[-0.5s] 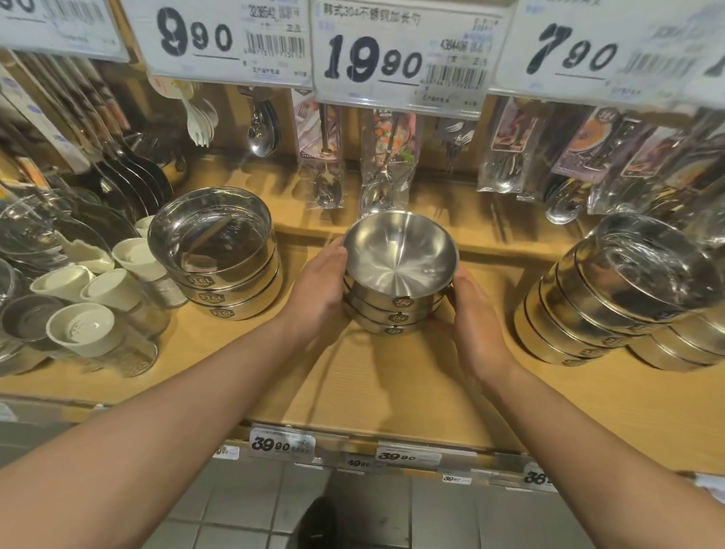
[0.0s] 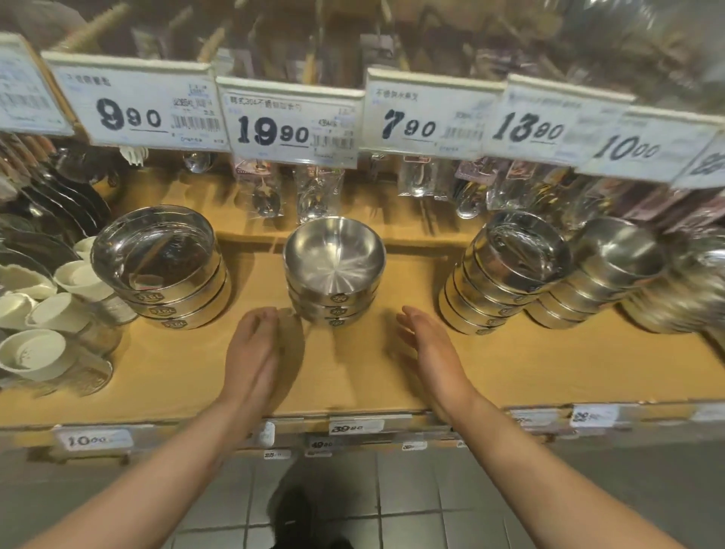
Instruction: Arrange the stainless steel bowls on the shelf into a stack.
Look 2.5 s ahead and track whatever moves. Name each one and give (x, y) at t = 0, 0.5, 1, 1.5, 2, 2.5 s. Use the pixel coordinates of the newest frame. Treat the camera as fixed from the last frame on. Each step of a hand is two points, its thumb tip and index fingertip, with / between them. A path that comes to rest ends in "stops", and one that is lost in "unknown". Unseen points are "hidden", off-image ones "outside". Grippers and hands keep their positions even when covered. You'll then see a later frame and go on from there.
left hand: (275, 313)/(284, 312) (445, 295)/(453, 287) (493, 272)/(514, 280) (470, 265)/(477, 267) (467, 259)/(486, 261) (467, 259)/(475, 265)
right hand: (408, 313)/(395, 308) (557, 303)/(536, 297) (540, 268)/(526, 268) (530, 268)/(506, 276) (531, 265)/(500, 268) (532, 265)/(506, 269)

